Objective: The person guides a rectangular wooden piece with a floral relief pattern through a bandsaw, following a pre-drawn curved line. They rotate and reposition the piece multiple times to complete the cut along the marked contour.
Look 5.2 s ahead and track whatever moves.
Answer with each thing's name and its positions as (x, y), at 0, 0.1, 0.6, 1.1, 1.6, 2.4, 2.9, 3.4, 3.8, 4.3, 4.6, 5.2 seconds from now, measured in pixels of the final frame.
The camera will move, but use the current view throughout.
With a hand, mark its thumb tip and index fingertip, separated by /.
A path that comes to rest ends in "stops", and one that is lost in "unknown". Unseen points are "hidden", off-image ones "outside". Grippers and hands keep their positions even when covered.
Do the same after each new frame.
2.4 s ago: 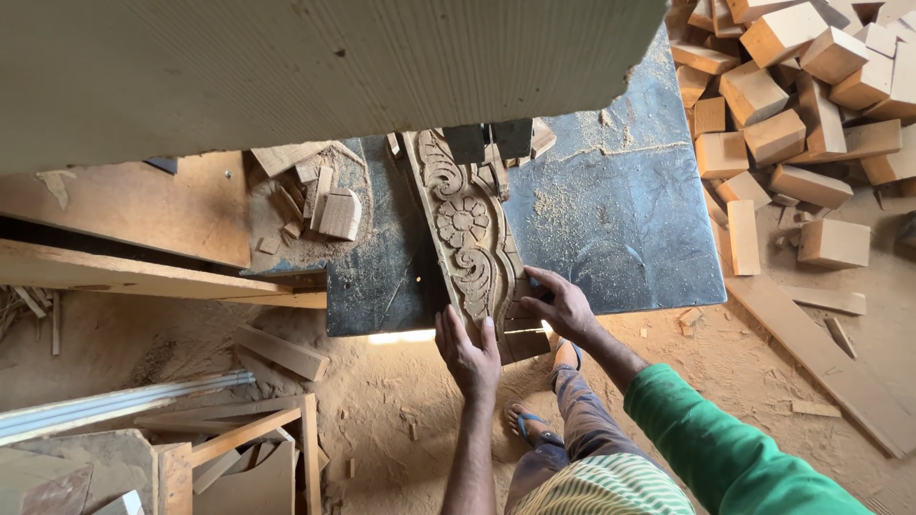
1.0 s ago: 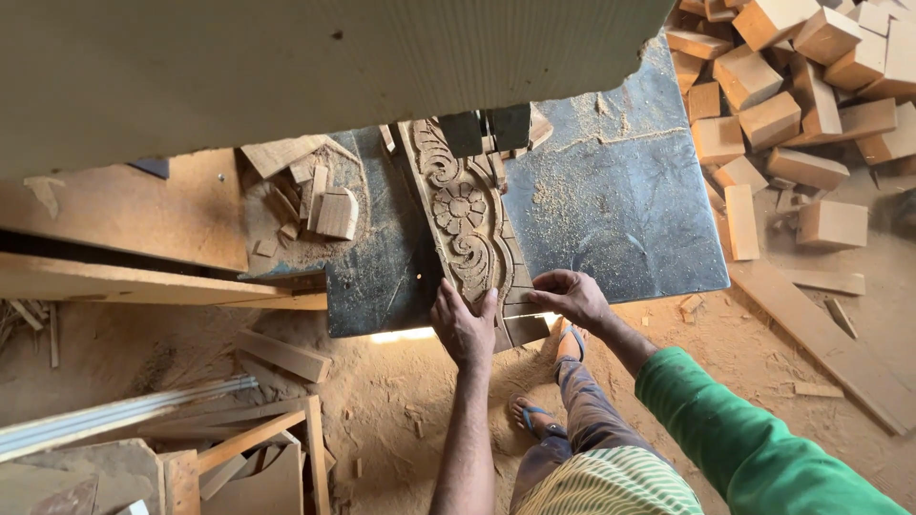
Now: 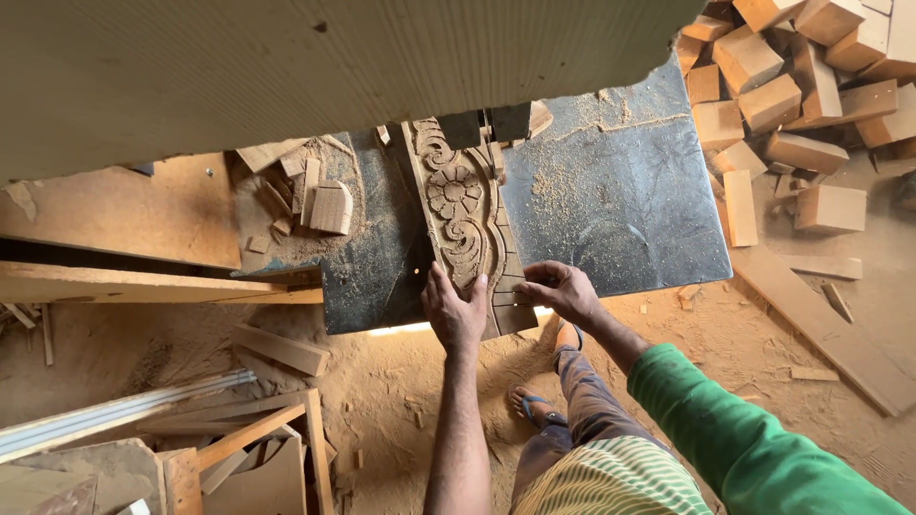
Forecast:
left hand: (481, 274)/(428, 262) (481, 276)/(428, 263) (486, 280)/(433, 266) (486, 277)/(432, 262) (486, 269)/(430, 256) (490, 270)/(435, 255) (491, 267)/(436, 253) (495, 261)/(439, 250) (500, 260)/(443, 252) (503, 254)/(448, 248) (508, 258)/(452, 253) (510, 251)/(454, 247)
right hand: (524, 287)/(525, 274) (525, 288)/(526, 272) (528, 288)/(527, 276) (526, 284)/(527, 271) (527, 281)/(527, 264) (534, 325)/(535, 258) (538, 321)/(536, 257) (545, 311)/(539, 248) (550, 296)/(545, 248) (548, 290)/(550, 243) (553, 292)/(555, 243) (554, 280)/(557, 236)

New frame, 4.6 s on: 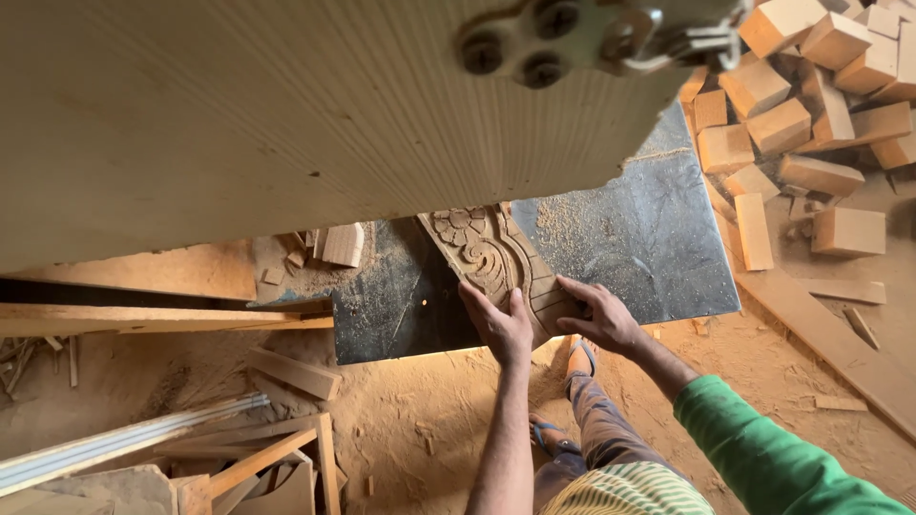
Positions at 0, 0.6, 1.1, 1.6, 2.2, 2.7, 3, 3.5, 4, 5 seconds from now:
carved floral wooden panel: (462, 226) (459, 218) (459, 224) (461, 223) (460, 219) (462, 229) (458, 221) (455, 208) stops
right hand: (560, 324)/(561, 275) (561, 311)/(563, 267) (562, 320)/(563, 274) (557, 309)/(559, 267) (560, 307)/(560, 263) (561, 298)/(561, 254) (560, 293)/(559, 250) (559, 288)/(559, 246) (559, 288)/(559, 247) (565, 282)/(563, 243)

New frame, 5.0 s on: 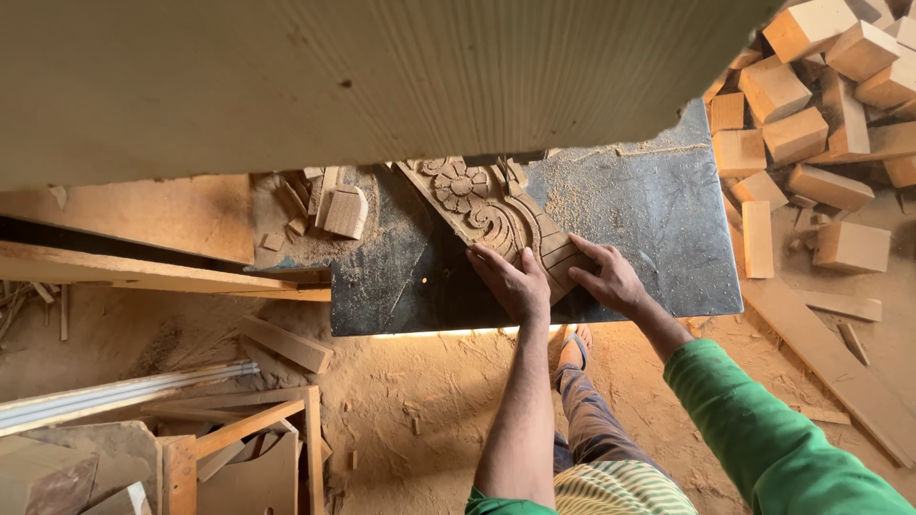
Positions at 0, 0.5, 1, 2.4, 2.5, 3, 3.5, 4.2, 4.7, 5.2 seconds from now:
carved floral wooden panel: (462, 187) (465, 206) (470, 269) (612, 394) (605, 397) (473, 395) (507, 378) (527, 349) (539, 344) (535, 346)
left hand: (524, 247)/(469, 243) (517, 277)/(464, 267) (524, 353)/(468, 338) (510, 331)/(520, 322) (497, 345)/(511, 336) (410, 442)/(391, 437) (515, 479)/(452, 446) (551, 474)/(502, 445) (569, 460)/(516, 433) (559, 461)/(507, 434)
right hand: (568, 271)/(570, 231) (558, 306)/(558, 265) (577, 384)/(570, 377) (740, 439)/(723, 439) (768, 452)/(744, 446) (577, 355)/(567, 354) (522, 413)/(513, 415) (550, 375)/(568, 365) (559, 305)/(568, 255) (556, 305)/(567, 256)

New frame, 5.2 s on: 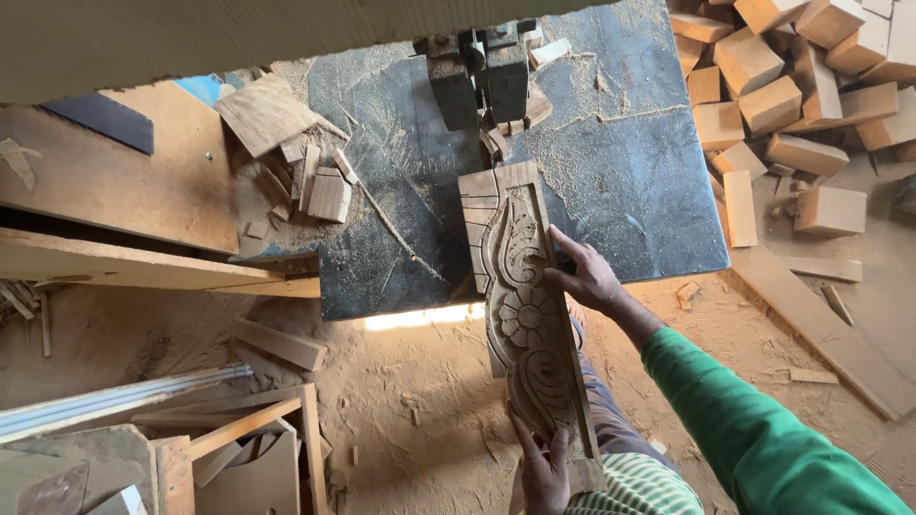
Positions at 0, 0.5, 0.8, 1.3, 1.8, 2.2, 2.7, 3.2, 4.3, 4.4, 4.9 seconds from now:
carved floral wooden panel: (528, 318) (526, 315) (527, 310) (529, 306) (531, 301) (535, 294) (540, 287) (539, 282) (529, 291) (524, 295) (520, 294)
left hand: (558, 429)/(506, 408) (557, 426)/(504, 407) (557, 423)/(503, 405) (563, 415)/(506, 398) (570, 410)/(511, 394) (584, 402)/(520, 385) (589, 396)/(523, 382) (591, 388)/(526, 374) (569, 401)/(514, 384) (557, 407)/(505, 389) (549, 403)/(498, 381)
right hand: (547, 275)/(555, 225) (545, 273)/(553, 222) (544, 268)/(553, 220) (546, 263)/(554, 219) (549, 264)/(555, 218) (553, 256)/(558, 214) (552, 246)/(556, 205) (552, 241)/(556, 203) (545, 254)/(551, 214) (543, 258)/(549, 219) (543, 260)/(548, 222)

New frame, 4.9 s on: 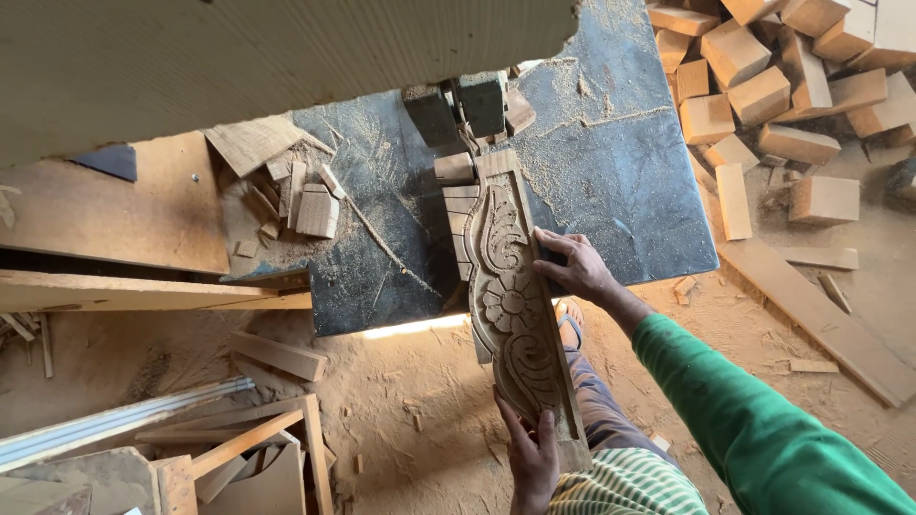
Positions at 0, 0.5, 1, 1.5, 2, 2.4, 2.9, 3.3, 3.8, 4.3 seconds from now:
carved floral wooden panel: (512, 302) (512, 307) (516, 297) (526, 289) (536, 284) (544, 275) (550, 266) (551, 268) (554, 261) (553, 259)
left hand: (545, 411)/(494, 390) (544, 417)/(493, 399) (554, 408)/(500, 391) (577, 395)/(514, 380) (599, 390)/(535, 377) (619, 383)/(549, 367) (634, 367)/(560, 351) (627, 366)/(554, 335) (634, 357)/(562, 331) (631, 356)/(556, 327)
right hand: (533, 267)/(537, 228) (533, 272)/(534, 233) (536, 259)/(537, 223) (542, 250)/(544, 219) (553, 253)/(551, 216) (558, 241)/(552, 207) (563, 229)/(556, 199) (565, 232)/(557, 205) (564, 223)/(555, 195) (562, 222)/(553, 193)

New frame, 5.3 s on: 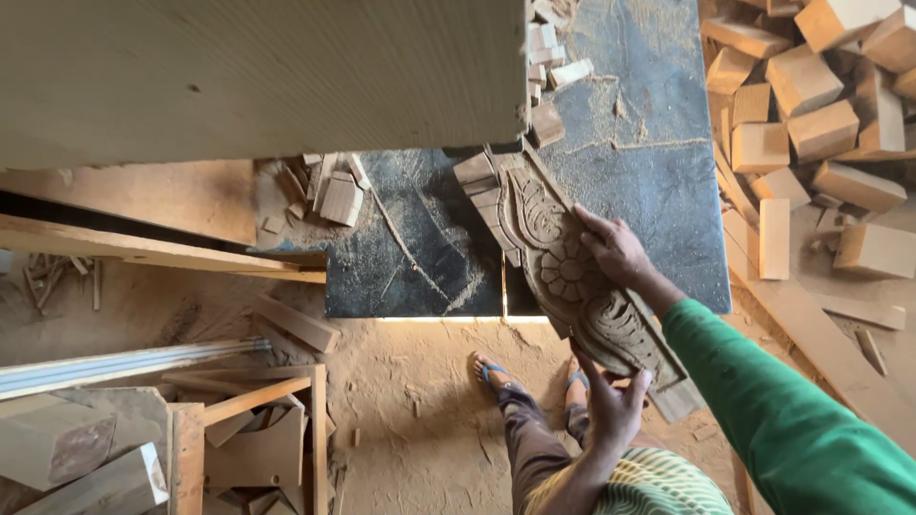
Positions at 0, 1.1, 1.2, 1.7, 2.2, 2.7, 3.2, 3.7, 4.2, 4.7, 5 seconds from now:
carved floral wooden panel: (570, 267) (582, 249) (582, 248) (582, 242) (586, 237) (587, 235) (583, 234) (583, 237) stops
left hand: (642, 374)/(569, 340) (674, 340)/(600, 327) (676, 337)/(600, 327) (673, 329)/(605, 319) (676, 324)/(613, 315) (677, 320)/(612, 312) (669, 316)/(607, 311) (668, 324)/(604, 312) (664, 327)/(597, 317) (661, 330)/(595, 319) (656, 328)/(592, 317)
right hand: (584, 238)/(579, 209) (586, 209)/(577, 184) (586, 208)/(577, 182) (587, 204)/(578, 180) (584, 196)/(575, 175) (582, 193)/(573, 170) (581, 194)/(573, 171) (586, 222)/(584, 180) stops

